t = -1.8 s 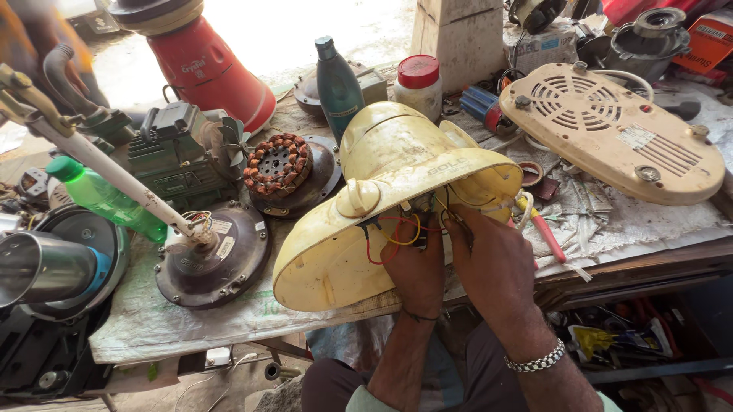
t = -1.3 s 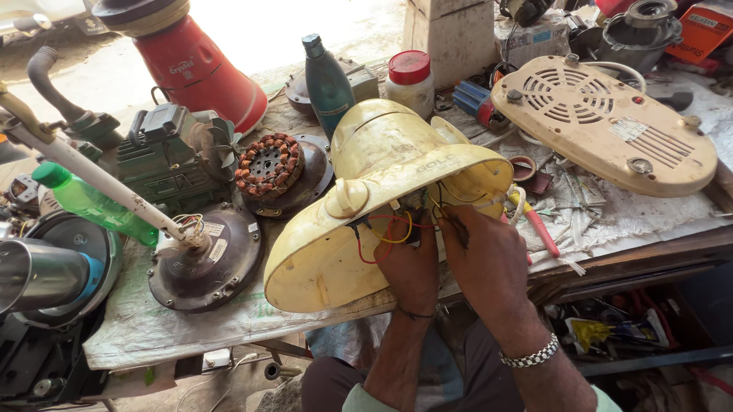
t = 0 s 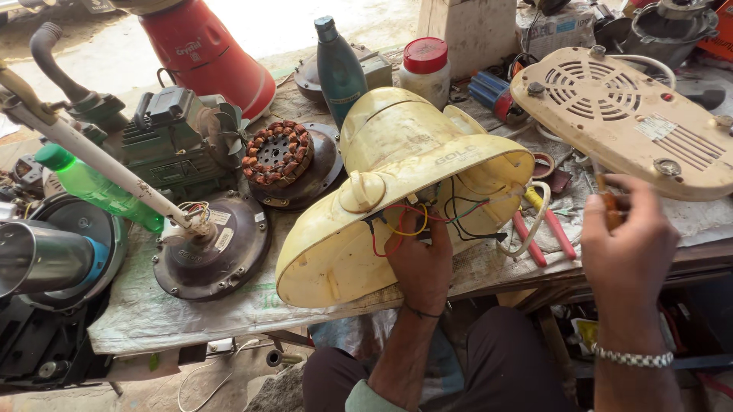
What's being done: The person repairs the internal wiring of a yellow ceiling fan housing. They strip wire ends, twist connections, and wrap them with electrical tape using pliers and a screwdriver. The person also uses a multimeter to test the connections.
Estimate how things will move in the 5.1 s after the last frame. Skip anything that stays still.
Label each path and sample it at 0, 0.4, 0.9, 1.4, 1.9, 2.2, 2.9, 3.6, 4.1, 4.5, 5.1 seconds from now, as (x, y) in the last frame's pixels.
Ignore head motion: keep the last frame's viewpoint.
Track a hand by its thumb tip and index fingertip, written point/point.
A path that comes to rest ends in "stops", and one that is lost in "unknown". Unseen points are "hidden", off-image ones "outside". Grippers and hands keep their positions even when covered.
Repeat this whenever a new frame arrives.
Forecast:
orange-handled screwdriver: (607, 200) (566, 184) (562, 182) (559, 179) (565, 187) (565, 187) (565, 187) (565, 187) hidden hidden hidden
white power cord: (539, 217) (539, 217) (539, 217) (539, 217) (543, 214) (579, 147) (604, 166) (590, 194) (555, 190) (577, 180) (593, 160)
left hand: (436, 212)/(428, 210) (438, 214)/(428, 211) (436, 215)/(430, 216) (436, 214)/(432, 218) (432, 212)/(429, 218) (430, 210)/(426, 214) (438, 208)/(432, 208) (434, 206)/(431, 210) (468, 221)/(462, 233) (570, 272)/(516, 275) (524, 269)/(508, 257)
right hand: (596, 198)/(610, 185) (560, 198)/(573, 176) (559, 195)/(574, 186) (564, 194)/(574, 189) (514, 228)/(535, 213) (579, 180)/(588, 171) (500, 199)/(518, 171) (502, 182)/(508, 165) (526, 177)/(540, 155) (554, 168)/(565, 135) (566, 169)/(572, 125)

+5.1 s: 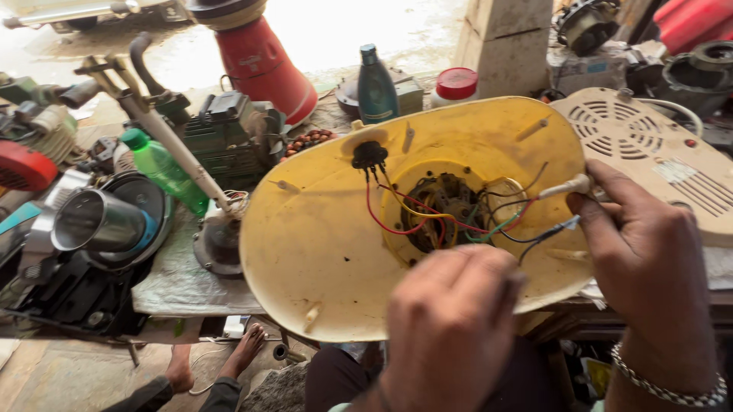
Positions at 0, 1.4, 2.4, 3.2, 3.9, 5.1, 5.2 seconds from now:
yellow plastic appliance housing: (417, 215) (409, 219) (413, 249) (424, 240) (407, 250) (418, 214) (418, 212)
white power cord: (576, 184) (570, 190) (581, 234) (598, 230) (578, 247) (597, 266) (598, 266)
left hand: (520, 283)/(506, 269) (533, 341)/(494, 287) (516, 353)/(507, 315) (520, 373)/(496, 344) (476, 370)/(480, 338) (466, 293)/(464, 277) (467, 294)/(464, 278)
right hand: (577, 199)/(587, 159) (566, 197)/(582, 156) (575, 232)/(599, 204) (590, 235)/(614, 203) (571, 252)/(597, 230) (528, 230)/(548, 217) (529, 228)/(549, 215)

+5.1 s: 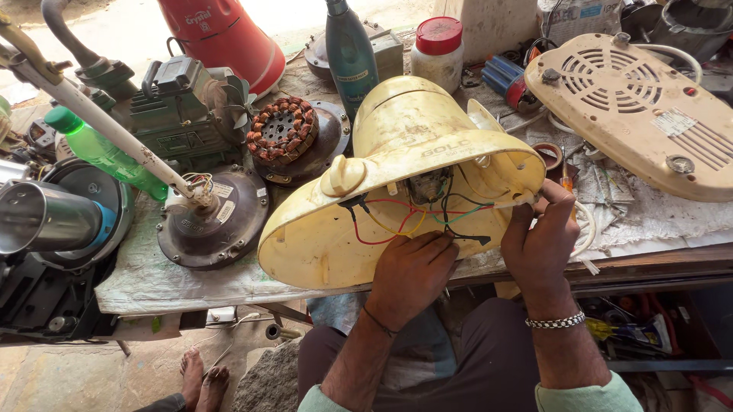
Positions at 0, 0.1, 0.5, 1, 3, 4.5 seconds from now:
beige vented base cover: (641, 112) (641, 112) (641, 112) (641, 111) (619, 139) (619, 139)
left hand: (457, 264)/(454, 249) (457, 265)/(454, 249) (453, 270)/(452, 250) (455, 272)/(451, 253) (455, 265)/(446, 251) (340, 328)/(360, 325)
right hand: (518, 196)/(539, 181) (519, 193)/(540, 178) (542, 201)/(554, 187) (601, 161)/(629, 133) outside unknown

